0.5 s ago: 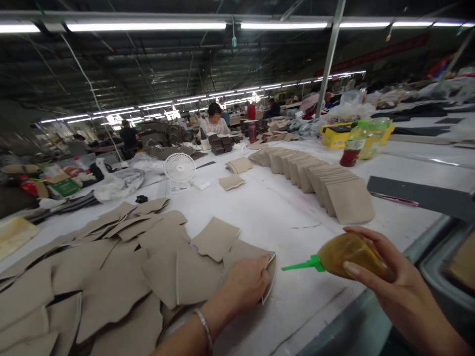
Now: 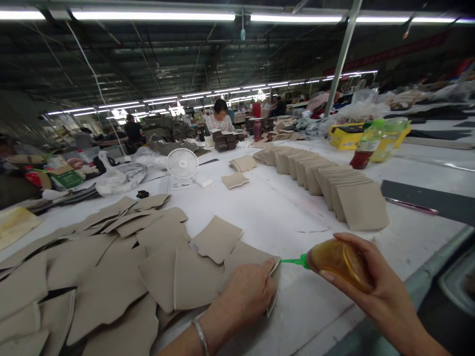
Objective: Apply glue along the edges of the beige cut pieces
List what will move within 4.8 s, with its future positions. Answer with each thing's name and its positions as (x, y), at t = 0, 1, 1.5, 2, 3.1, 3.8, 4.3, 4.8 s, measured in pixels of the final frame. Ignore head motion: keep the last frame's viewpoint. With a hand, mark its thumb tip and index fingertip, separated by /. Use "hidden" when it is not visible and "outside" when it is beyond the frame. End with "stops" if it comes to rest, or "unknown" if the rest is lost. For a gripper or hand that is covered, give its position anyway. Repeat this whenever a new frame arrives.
glue squeeze bottle with green nozzle: (335, 262) (337, 264) (336, 266) (335, 290) (341, 295) (340, 273) (345, 276) (349, 280)
left hand: (269, 276)/(277, 268) (272, 281)/(276, 264) (274, 284)/(276, 266) (271, 287)/(275, 269) (276, 291)/(275, 270) (272, 287)/(275, 269) stops
right hand: (326, 267)/(336, 239) (328, 263)/(337, 241) (331, 269)/(336, 247) (329, 283)/(330, 258) (336, 299)/(338, 270) (334, 279)/(341, 255) (335, 277)/(347, 253) (339, 279)/(348, 254)

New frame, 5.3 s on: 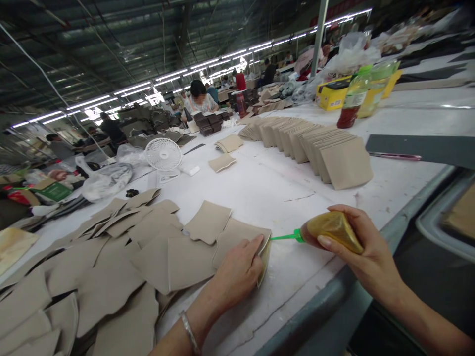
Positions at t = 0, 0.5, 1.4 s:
glue squeeze bottle with green nozzle: (329, 232) (326, 236) (322, 266)
right hand: (321, 236)/(331, 213) (320, 243)/(330, 219) (316, 263)/(320, 237)

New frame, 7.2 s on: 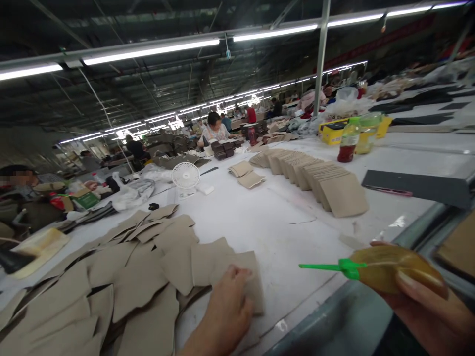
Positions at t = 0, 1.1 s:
left hand: (245, 304)/(255, 278) (251, 279)/(262, 267)

